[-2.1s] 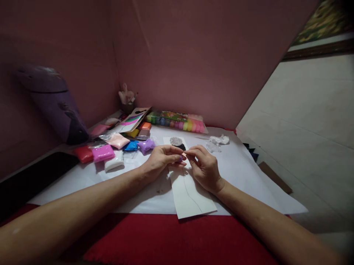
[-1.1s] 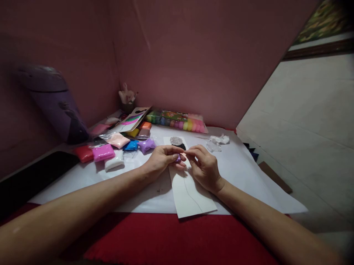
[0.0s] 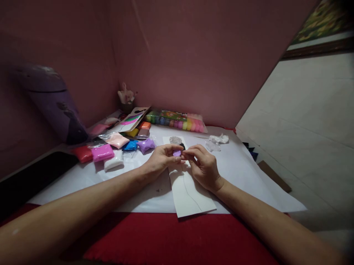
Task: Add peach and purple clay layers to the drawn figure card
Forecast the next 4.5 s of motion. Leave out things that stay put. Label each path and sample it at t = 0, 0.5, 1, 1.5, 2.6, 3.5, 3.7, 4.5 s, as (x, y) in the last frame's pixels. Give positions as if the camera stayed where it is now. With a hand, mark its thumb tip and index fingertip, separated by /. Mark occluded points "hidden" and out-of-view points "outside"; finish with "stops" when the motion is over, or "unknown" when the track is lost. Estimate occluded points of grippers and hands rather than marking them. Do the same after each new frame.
left hand: (186, 159)/(184, 149) (186, 159)/(185, 151) (184, 153)/(184, 152) (184, 155)/(183, 149) (184, 155)/(184, 150) (182, 151)/(182, 148) (183, 149)/(183, 148) (184, 156)/(183, 151)

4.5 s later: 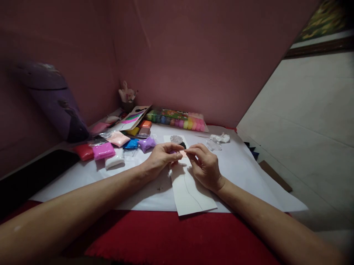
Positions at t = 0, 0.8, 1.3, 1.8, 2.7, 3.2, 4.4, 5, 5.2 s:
left hand: (185, 155)/(184, 149) (186, 158)/(185, 149) (184, 153)/(185, 149) (186, 154)/(186, 146) (184, 153)/(184, 146) (184, 153)/(184, 146) (185, 154)/(184, 150) (182, 148)/(184, 149) (185, 152)/(184, 148)

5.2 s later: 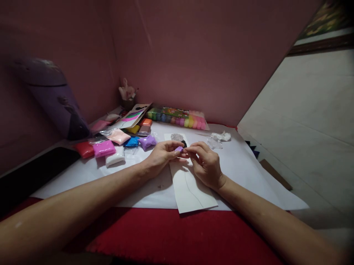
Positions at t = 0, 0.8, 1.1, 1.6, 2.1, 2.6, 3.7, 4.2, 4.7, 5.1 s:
left hand: (185, 150)/(184, 146) (188, 151)/(180, 150) (182, 145)/(183, 149) (185, 142)/(183, 151) (187, 146)/(184, 148) (186, 149)/(185, 146) (186, 149)/(184, 148) (185, 146)/(184, 148) (186, 148)/(183, 146) (187, 153)/(184, 148)

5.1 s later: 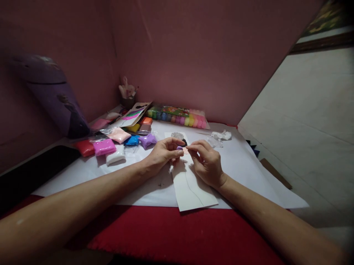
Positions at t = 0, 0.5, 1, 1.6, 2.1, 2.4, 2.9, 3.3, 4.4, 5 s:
left hand: (188, 151)/(184, 146) (184, 146)/(186, 144) (189, 149)/(183, 149) (180, 137)/(178, 144) (185, 146)/(177, 145) (185, 146)/(183, 142) (184, 141)/(183, 141) (187, 145)/(181, 145) (186, 145)/(185, 142) (185, 142)/(183, 147)
right hand: (191, 150)/(186, 149) (192, 150)/(186, 150) (191, 151)/(185, 149) (197, 143)/(193, 144) (196, 144)/(192, 146) (196, 144)/(192, 146) (196, 144)/(192, 146) stops

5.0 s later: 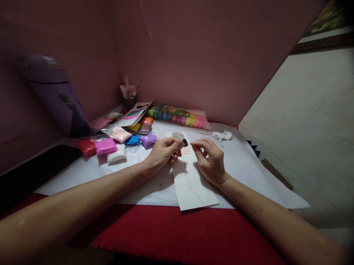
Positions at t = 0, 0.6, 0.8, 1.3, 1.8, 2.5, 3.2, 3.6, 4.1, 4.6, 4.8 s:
small purple clay lump: hidden hidden hidden (172, 141) (177, 144) (186, 153) (184, 154) (182, 153) stops
white-handled metal sculpting tool: hidden hidden hidden (201, 156) (200, 149) (207, 133) (209, 151) (204, 162) (197, 167) (192, 175) (190, 177)
left hand: (186, 141)/(184, 147) (180, 135)/(178, 143) (177, 139)/(175, 137) (176, 140)/(174, 138) (180, 146)/(181, 142) (182, 155)/(185, 154) (179, 153)/(183, 155) (174, 147)/(177, 148) (173, 146)/(176, 145) stops
right hand: (195, 145)/(190, 147) (197, 143)/(193, 145) (198, 143)/(195, 143) (204, 137)/(206, 144) (206, 152)/(202, 149) (208, 139)/(206, 131) (203, 141)/(193, 143) (196, 150)/(185, 146) (191, 154)/(181, 148) (187, 159)/(178, 155) (185, 161)/(177, 156)

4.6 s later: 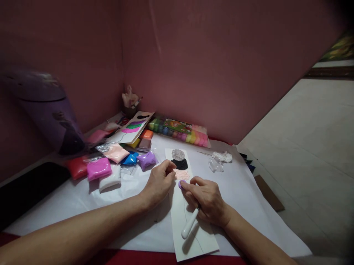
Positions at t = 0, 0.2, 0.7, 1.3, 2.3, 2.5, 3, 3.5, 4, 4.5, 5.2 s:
white-handled metal sculpting tool: (193, 217) (192, 219) (228, 196) (221, 219) (174, 171) (174, 171) (174, 170) (172, 168) (166, 165) (174, 169) (170, 165)
left hand: (174, 172)/(176, 170) (174, 172)/(177, 170) (175, 170)/(177, 170) (197, 195)/(202, 198) (183, 179)/(179, 183) (183, 180)/(179, 184) (182, 181)/(178, 183) (178, 182)/(176, 180) (171, 175)/(172, 174) (182, 179)/(180, 180) (172, 175)/(174, 174)
right hand: (189, 193)/(179, 187) (187, 195)/(177, 188) (218, 179)/(201, 170) (203, 208)/(197, 168) (195, 178)/(192, 194) (192, 179)/(193, 198) (189, 182)/(196, 201) (189, 182)/(196, 202) (188, 183)/(196, 202) (189, 182)/(196, 202) (186, 184)/(197, 202)

